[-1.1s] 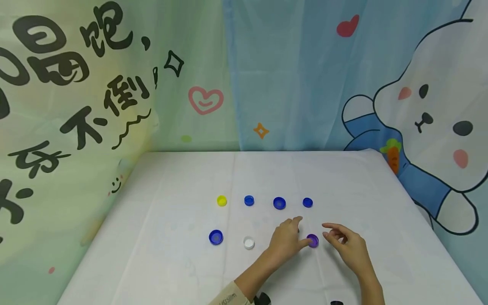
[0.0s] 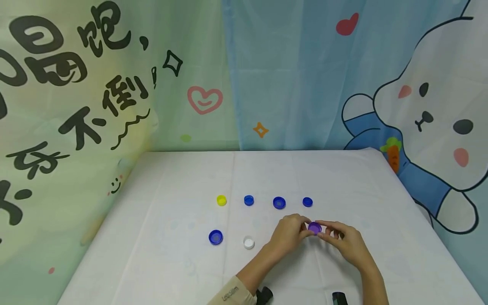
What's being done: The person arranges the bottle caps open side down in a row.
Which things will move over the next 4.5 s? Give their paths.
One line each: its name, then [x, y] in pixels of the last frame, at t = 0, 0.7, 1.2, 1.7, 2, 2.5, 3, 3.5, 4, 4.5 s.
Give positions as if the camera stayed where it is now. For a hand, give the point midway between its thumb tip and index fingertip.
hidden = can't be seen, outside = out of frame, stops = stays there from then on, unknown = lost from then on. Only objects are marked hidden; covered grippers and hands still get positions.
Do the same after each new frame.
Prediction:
purple bottle cap: [315, 228] [318, 218] [318, 219] [319, 218] [320, 222] [321, 221] [322, 220] [318, 229] [317, 239] [316, 239]
left hand: [316, 225] [318, 214] [317, 219] [319, 216] [322, 218] [322, 217] [323, 219] [319, 227] [319, 238] [312, 233]
right hand: [321, 225] [324, 216] [324, 217] [328, 216] [327, 219] [327, 219] [328, 219] [323, 228] [323, 238] [323, 234]

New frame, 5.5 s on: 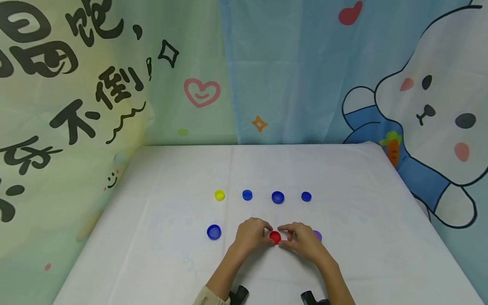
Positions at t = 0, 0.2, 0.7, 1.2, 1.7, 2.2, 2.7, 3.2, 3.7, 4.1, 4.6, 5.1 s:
red bottle cap: [275, 237] [276, 237] [283, 221] [288, 216] [287, 218] [287, 217] [290, 218] [290, 219] [290, 218] [287, 220] [282, 231] [280, 235]
left hand: [278, 233] [278, 234] [286, 219] [290, 214] [287, 216] [288, 215] [291, 216] [292, 218] [291, 218] [289, 219] [286, 228] [283, 233]
right hand: [283, 234] [282, 234] [290, 220] [295, 216] [294, 217] [294, 217] [297, 217] [297, 218] [296, 217] [293, 219] [289, 230] [286, 233]

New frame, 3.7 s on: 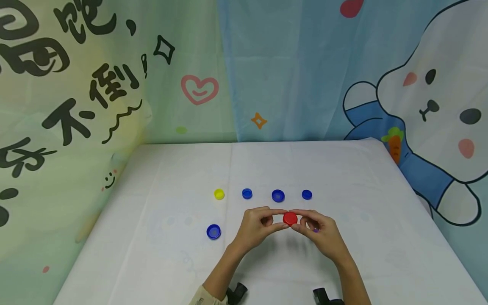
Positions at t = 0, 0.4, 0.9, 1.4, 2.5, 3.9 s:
red bottle cap: [291, 219] [287, 220] [283, 231] [280, 235] hidden [281, 234]
white bottle cap: hidden hidden hidden hidden [247, 236] [258, 224]
left hand: [292, 218] [289, 219] [286, 227] [283, 232] [251, 232] [260, 219]
right hand: [296, 217] [293, 219] [289, 230] [287, 233] [256, 232] [265, 224]

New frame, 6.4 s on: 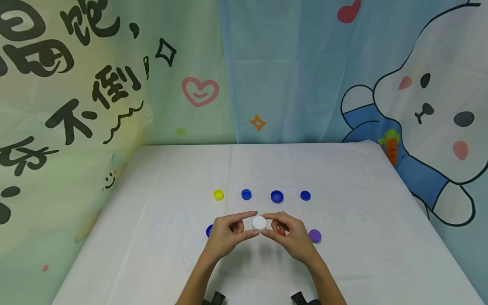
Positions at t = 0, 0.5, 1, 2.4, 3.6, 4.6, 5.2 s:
white bottle cap: [259, 223] [255, 221] [246, 226] hidden hidden [245, 234] [245, 234]
large blue bottle cap: [210, 231] [210, 231] [210, 231] [210, 231] [217, 225] [245, 219] [248, 220]
left hand: [262, 220] [259, 220] [250, 223] [223, 216] [223, 224] [248, 217] [249, 220]
right hand: [267, 222] [263, 222] [254, 225] [233, 221] [227, 223] [255, 219] [257, 220]

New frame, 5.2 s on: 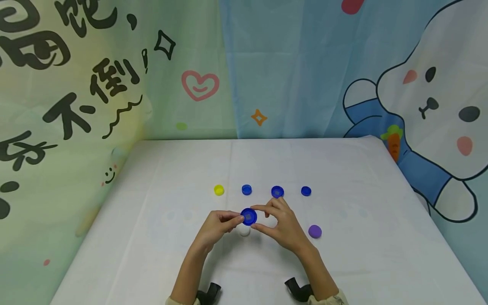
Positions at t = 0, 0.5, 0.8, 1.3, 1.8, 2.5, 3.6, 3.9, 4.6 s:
large blue bottle cap: [249, 217] [250, 214] [251, 214] [252, 216] [251, 214] [247, 211] [216, 220] [215, 224] [215, 228]
left hand: [250, 216] [251, 214] [253, 213] [253, 215] [254, 213] [249, 211] [221, 219] [221, 224] [218, 226]
right hand: [257, 216] [262, 215] [267, 217] [265, 218] [262, 216] [255, 210] [226, 217] stops

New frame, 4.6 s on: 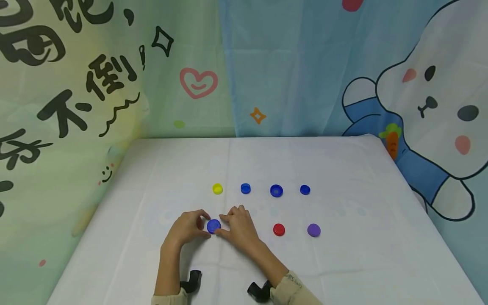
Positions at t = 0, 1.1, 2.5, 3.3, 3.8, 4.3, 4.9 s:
yellow bottle cap: [217, 189] [217, 189] [242, 188] [254, 199] [255, 202] [253, 202] [253, 197]
left hand: [217, 225] [222, 187] [243, 188] [255, 198] [255, 201] [254, 199] [254, 197]
right hand: [224, 220] [227, 183] [250, 187] [264, 198] [263, 201] [261, 201] [266, 199]

